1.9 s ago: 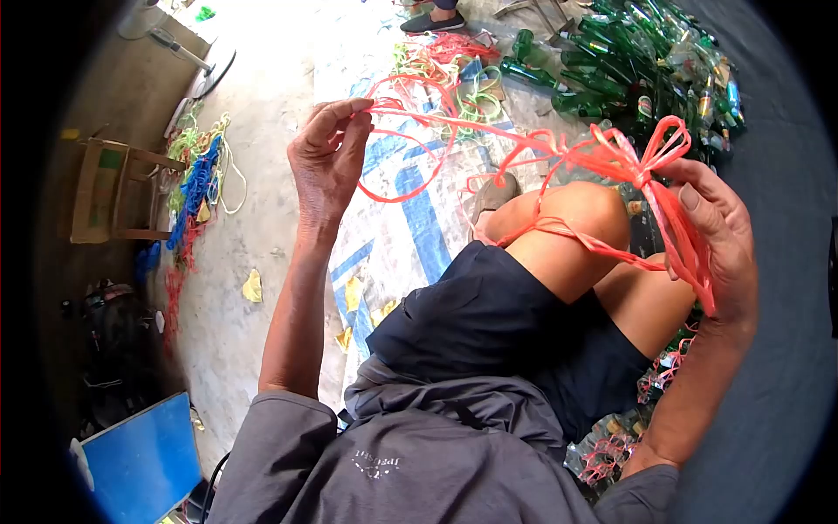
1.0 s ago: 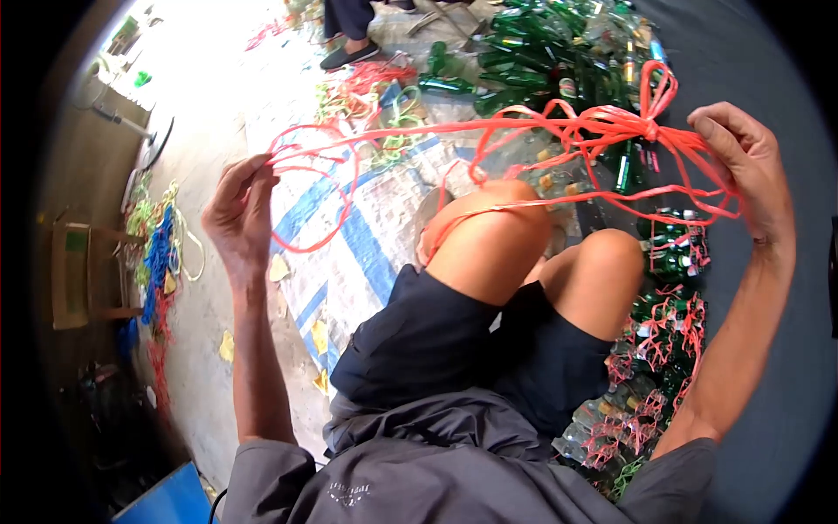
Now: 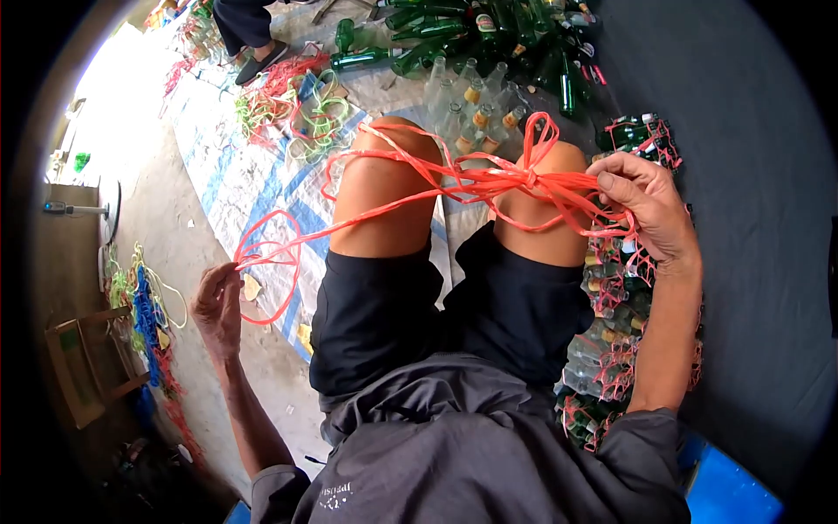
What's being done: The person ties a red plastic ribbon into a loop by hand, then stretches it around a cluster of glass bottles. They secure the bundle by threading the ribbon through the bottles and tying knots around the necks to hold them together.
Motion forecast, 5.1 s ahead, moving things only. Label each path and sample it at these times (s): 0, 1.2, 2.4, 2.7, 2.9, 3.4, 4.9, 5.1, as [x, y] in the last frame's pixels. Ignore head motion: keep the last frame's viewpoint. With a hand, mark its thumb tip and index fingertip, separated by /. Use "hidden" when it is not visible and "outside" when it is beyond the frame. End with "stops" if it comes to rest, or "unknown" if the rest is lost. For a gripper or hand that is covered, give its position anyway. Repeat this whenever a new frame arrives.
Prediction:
red plastic ribbon: [528, 179] [469, 225] [400, 255] [394, 264] [394, 260] [382, 259] [377, 285] [379, 281]
left hand: [234, 277]/[235, 266] [476, 253]/[473, 239] [396, 269]/[415, 277] [391, 278]/[403, 283] [381, 283]/[379, 268] [379, 282]/[372, 269] [352, 272]/[355, 275] [360, 273]/[361, 276]
right hand: [603, 177]/[591, 175] [532, 273]/[530, 263] [418, 261]/[413, 247] [411, 263]/[407, 260] [409, 264]/[412, 260] [409, 273]/[402, 267] [395, 292]/[386, 287] [392, 294]/[390, 283]

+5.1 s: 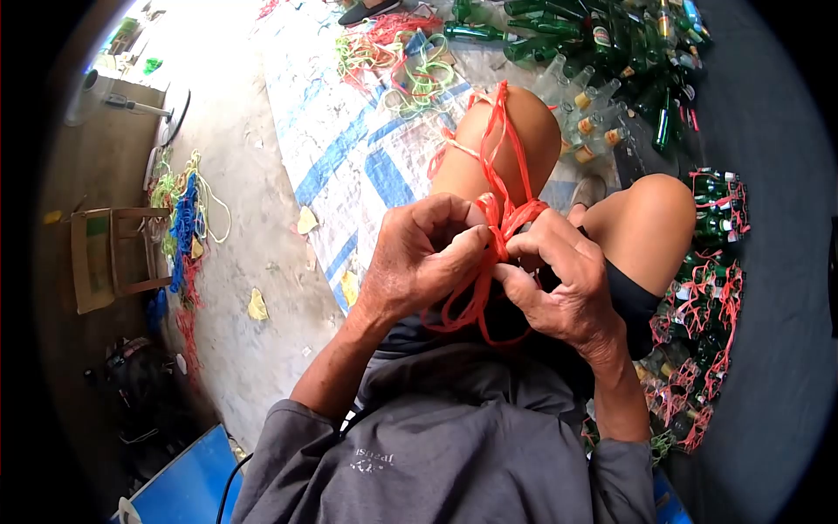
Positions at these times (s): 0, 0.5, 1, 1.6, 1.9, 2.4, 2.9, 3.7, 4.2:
red plastic ribbon: [499, 246] [501, 244] [503, 239] [499, 232] [498, 233] [499, 251] [512, 231] [529, 218] [571, 242]
left hand: [479, 232]/[476, 236] [472, 225]/[472, 229] [484, 236]/[479, 233] [478, 234]/[470, 226] [477, 238]/[480, 221] [477, 254]/[477, 254] [461, 217]/[472, 218] [450, 239]/[459, 232] [512, 331]/[541, 325]
right hand: [509, 263]/[516, 251] [520, 266]/[519, 258] [509, 260]/[517, 253] [519, 264]/[513, 255] [516, 267]/[512, 256] [522, 251]/[516, 239] [549, 238]/[546, 233] [524, 271]/[503, 265] [554, 252]/[584, 203]

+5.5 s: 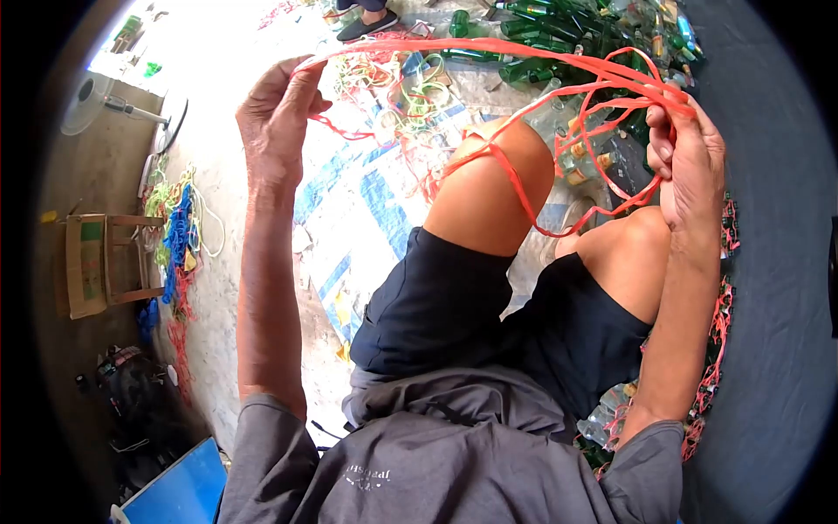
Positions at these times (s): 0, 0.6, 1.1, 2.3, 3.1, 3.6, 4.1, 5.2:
red plastic ribbon: [576, 63] [532, 35] [528, 56] [470, 96] [439, 58] [379, 101] [450, 175] [466, 206]
left hand: [311, 65]/[321, 60] [215, 94]/[223, 89] [199, 130]/[209, 117] [175, 145]/[187, 130] [149, 148]/[155, 138] [180, 143]/[189, 132] [200, 141]/[206, 135] [324, 143]/[335, 133]
right hand: [673, 94]/[654, 85] [636, 64]/[622, 63] [629, 82]/[611, 83] [651, 139]/[654, 145] [729, 137]/[712, 131] [770, 205]/[753, 202] [735, 300]/[731, 311] [755, 408]/[759, 400]

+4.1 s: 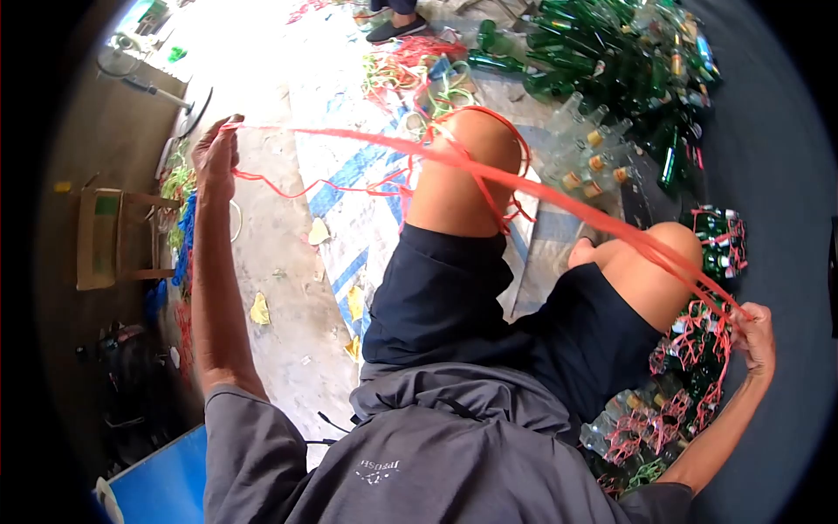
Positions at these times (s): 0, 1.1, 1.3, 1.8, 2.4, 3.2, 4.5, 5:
red plastic ribbon: [482, 170] [491, 204] [515, 220] [556, 262] [577, 314] [586, 311] [676, 124] [622, 161]
left hand: [235, 121]/[241, 116] [364, 131]/[375, 123] [447, 166]/[454, 166] [536, 263]/[536, 255] [489, 281]/[486, 274] [526, 297]/[521, 289] outside [466, 5]/[456, 22]
right hand: [739, 310]/[735, 322] [755, 422]/[760, 414] [732, 364]/[737, 348] [561, 278]/[570, 262] [726, 393]/[716, 400] [617, 336]/[606, 351] [748, 364]/[732, 372] [740, 402]/[729, 405]

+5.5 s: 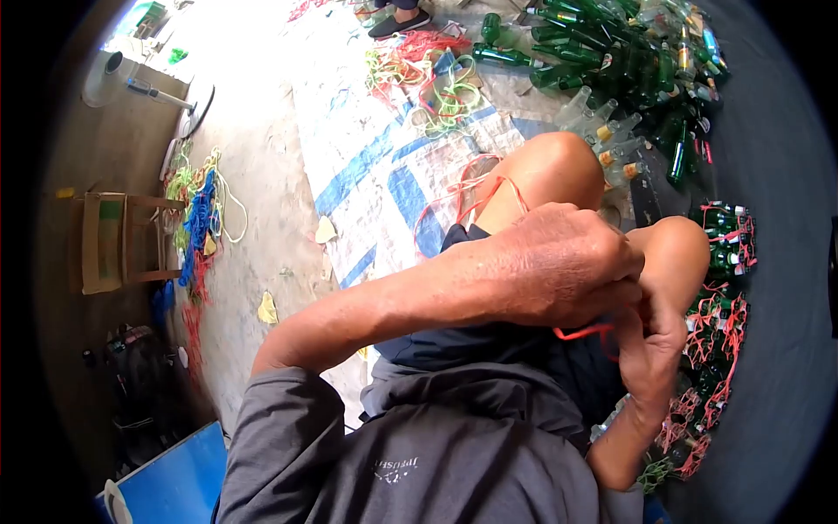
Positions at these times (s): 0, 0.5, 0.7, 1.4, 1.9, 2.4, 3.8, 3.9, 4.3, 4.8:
red plastic ribbon: [576, 334] [619, 241] [591, 234] [592, 370] [493, 254] [593, 287] [492, 294] [490, 296] [494, 292] [494, 285]
left hand: [610, 289]/[603, 280] [510, 163]/[490, 165] [469, 146]/[451, 148] [553, 286]/[545, 275] [581, 342]/[573, 326] [495, 237]/[487, 227] [516, 376]/[535, 370] [513, 378]/[533, 373] [475, 312]/[472, 294] [479, 291]/[477, 281]
right hand: [620, 299]/[619, 283] [734, 365]/[725, 383] [736, 405]/[723, 419] [632, 415]/[643, 400] [590, 337]/[591, 318] [701, 382]/[689, 392] [508, 294]/[498, 302] [505, 296]/[495, 304] [503, 295]/[494, 300] [503, 288]/[500, 293]

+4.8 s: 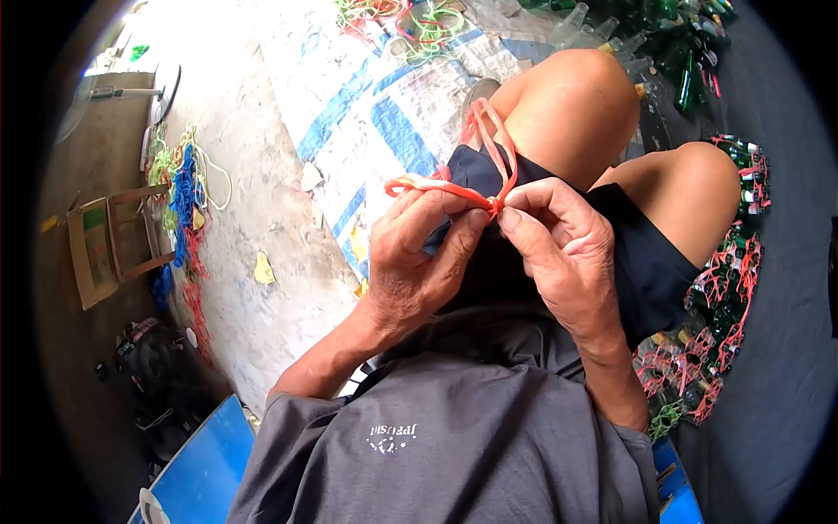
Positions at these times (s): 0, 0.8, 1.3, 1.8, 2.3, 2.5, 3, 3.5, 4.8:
red plastic ribbon: [495, 206] [483, 206] [477, 208] [474, 216] [482, 219] [485, 222] [490, 222] [484, 213] [482, 209]
left hand: [477, 215]/[473, 203] [446, 221]/[443, 217] [468, 230]/[463, 217] [462, 230]/[453, 224] [456, 223]/[452, 221] [459, 223]/[455, 225] [463, 211]/[477, 192] [464, 237]/[473, 206] [456, 200]/[475, 228]
right hand: [507, 208]/[503, 215] [503, 211]/[503, 209] [499, 206]/[499, 206] [484, 214]/[488, 220] [493, 216]/[491, 231] [498, 217]/[493, 230] [509, 210]/[501, 223] [509, 198]/[498, 212] [503, 204]/[487, 219]

